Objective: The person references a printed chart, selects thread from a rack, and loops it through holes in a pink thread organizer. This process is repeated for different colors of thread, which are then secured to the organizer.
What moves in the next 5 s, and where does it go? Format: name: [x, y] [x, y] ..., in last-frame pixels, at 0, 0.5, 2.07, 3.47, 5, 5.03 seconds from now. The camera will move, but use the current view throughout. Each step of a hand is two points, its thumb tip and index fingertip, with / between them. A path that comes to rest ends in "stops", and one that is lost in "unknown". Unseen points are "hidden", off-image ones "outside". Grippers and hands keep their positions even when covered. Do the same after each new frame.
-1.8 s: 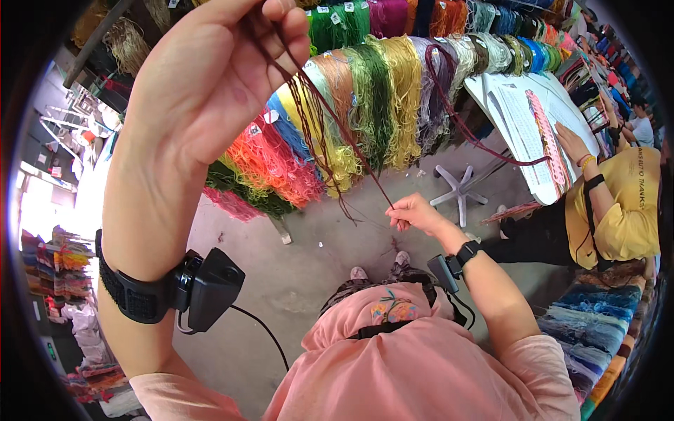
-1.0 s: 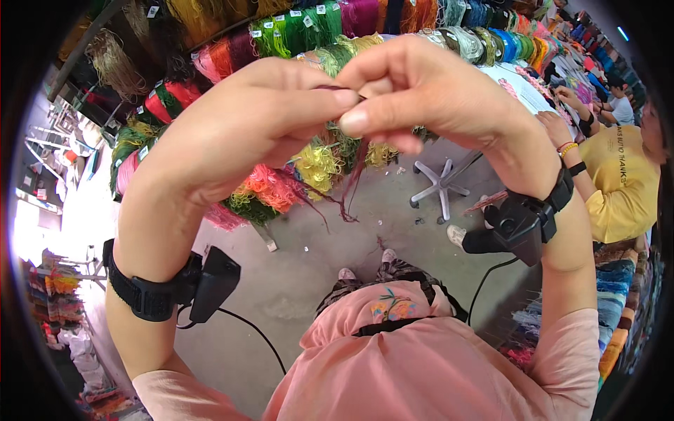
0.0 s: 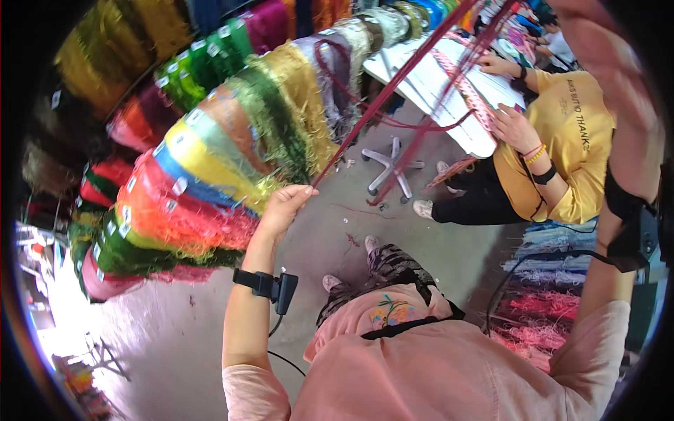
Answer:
maroon thread bundle: [405, 74] [537, 167] [487, 108] [476, 106] [434, 183] [432, 190]
left hand: [314, 189]/[320, 194] [428, 167]/[432, 170] [478, 120]/[480, 125] [453, 108]/[458, 97] [363, 242]/[373, 255] [365, 256]/[374, 267]

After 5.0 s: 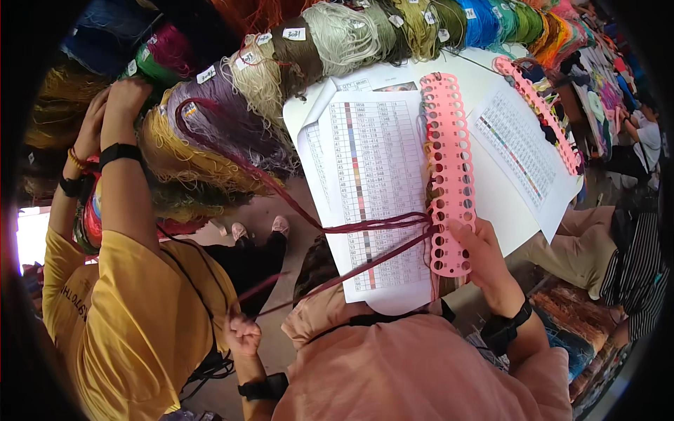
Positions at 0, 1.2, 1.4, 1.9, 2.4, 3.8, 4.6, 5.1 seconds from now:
pink thread organizer: [450, 174] [439, 184] [433, 181] [423, 173] [417, 163] [418, 169] stops
maroon thread bundle: [342, 277] [403, 276] stops
thin crimson thread strand: hidden hidden hidden hidden hidden hidden [573, 153] [508, 232]
left hand: [234, 312]/[235, 326] [369, 254]/[374, 236] [370, 253]/[374, 237] [392, 175]/[387, 176] unknown
right hand: [453, 223]/[442, 224] [454, 243]/[453, 230] [458, 236]/[467, 210] [421, 223]/[421, 210] [426, 220]/[425, 211] [454, 197]/[453, 188] [552, 343]/[543, 342] unknown

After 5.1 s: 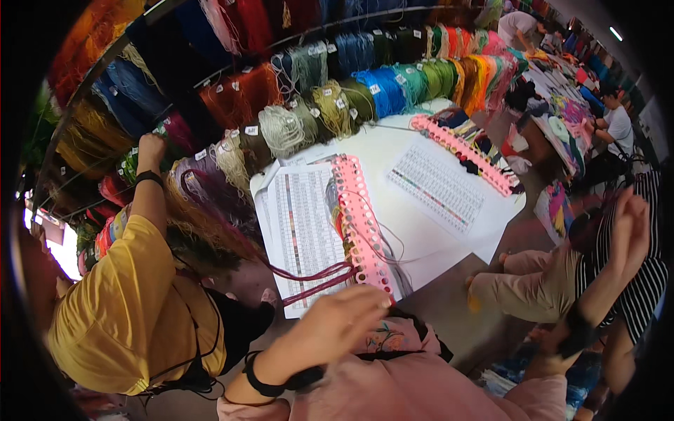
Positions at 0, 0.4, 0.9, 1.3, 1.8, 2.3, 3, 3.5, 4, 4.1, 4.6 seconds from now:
pink thread organizer: [361, 224] [361, 224] [369, 231] [366, 227] [364, 230] [361, 228] [361, 227] [360, 219] [357, 212] [359, 210] [353, 202]
thin crimson thread strand: [384, 237] [441, 231] [437, 236] [442, 233] [438, 235] [438, 237] [444, 252] [411, 259] hidden hidden hidden
left hand: [377, 315]/[386, 302] [353, 298]/[360, 297] [367, 293]/[373, 289] [371, 282]/[375, 285] [365, 299]/[370, 290] [362, 294]/[369, 288] [344, 284]/[350, 283] [305, 271]/[310, 271] [196, 180]/[197, 174] [238, 124]/[240, 123] outside
right hand: [649, 238]/[649, 225] [384, 259]/[380, 252] [386, 283]/[386, 272] [388, 282]/[386, 271] [386, 282]/[385, 269] [388, 284]/[383, 272] [381, 283]/[377, 273] [370, 284]/[367, 266] [360, 275]/[360, 266] [363, 271]/[362, 264] [362, 262]/[362, 259]

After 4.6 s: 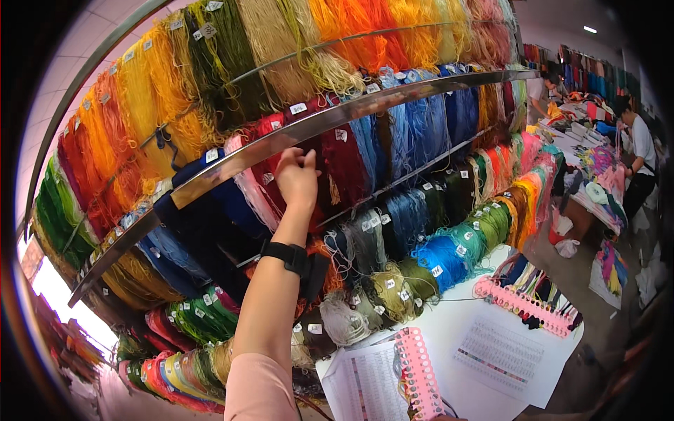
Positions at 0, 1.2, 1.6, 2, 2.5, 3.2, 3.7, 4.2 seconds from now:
pink thread organizer: [420, 377] [423, 380] [425, 382] [414, 402] [414, 402] [414, 402] [409, 404] [400, 408]
thin dark red thread strand: [314, 163] [312, 164] [303, 176] outside outside outside [492, 384] [476, 396]
left hand: [311, 152]/[307, 155] [310, 154]/[308, 155] [298, 183]/[306, 182] outside outside outside outside outside

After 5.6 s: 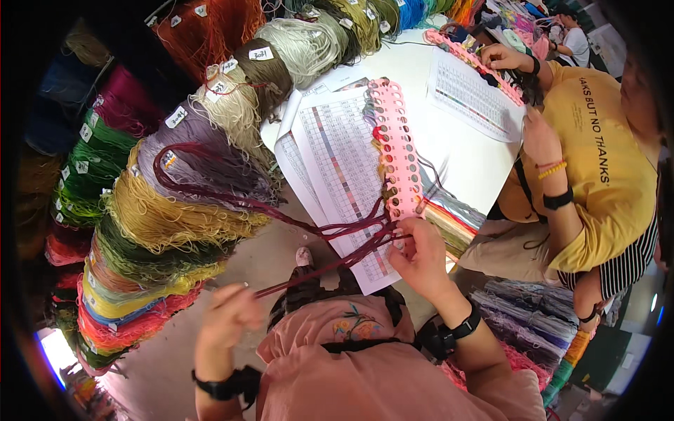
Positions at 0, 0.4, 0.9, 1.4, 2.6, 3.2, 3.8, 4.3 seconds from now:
pink thread organizer: [398, 160] [394, 167] [419, 172] [430, 164] [426, 174] [425, 167] [423, 166] [431, 165]
thin dark red thread strand: [316, 274] [363, 261] hidden hidden hidden hidden hidden hidden
left hand: [247, 295]/[250, 300] [248, 320]/[246, 307] [349, 253]/[364, 224] [347, 247]/[362, 219] unknown
right hand: [392, 251]/[400, 229] [403, 254]/[418, 219] [439, 258]/[456, 217] [442, 242]/[458, 205] [462, 223]/[473, 200] [459, 212]/[467, 190] [458, 214]/[465, 196] [448, 236]/[440, 216]

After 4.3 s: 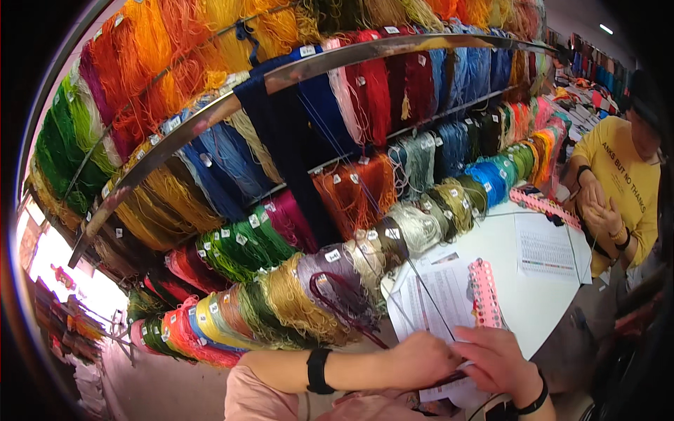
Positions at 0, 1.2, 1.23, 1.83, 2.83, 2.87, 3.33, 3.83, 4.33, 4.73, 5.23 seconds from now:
pink thread organizer: [485, 303] [485, 303] [485, 303] [489, 323] [490, 324] [490, 324] [488, 325] [489, 324] [485, 323] [331, 373] [195, 381]
printed chart sheets: [434, 305] [434, 305] [434, 305] [434, 305] [434, 305] [434, 305] [434, 305] [434, 305] [436, 334] [273, 385] outside
maroon thread bundle: [447, 376] [447, 376] [447, 376] [447, 376] [447, 376] [447, 376] [447, 376] [447, 376] [447, 376] outside outside
navy thread strand: [421, 282] [502, 385] [510, 413] [478, 383] [464, 381] [465, 381] [473, 385] [448, 385] [448, 385] hidden hidden
left hand: [439, 365]/[442, 358] outside outside/[458, 419] [473, 390]/[476, 384] [454, 381]/[464, 377] [453, 381]/[464, 377] [472, 393]/[473, 387] [295, 369]/[286, 358] [410, 342]/[410, 343] [264, 412]/[268, 415] outside

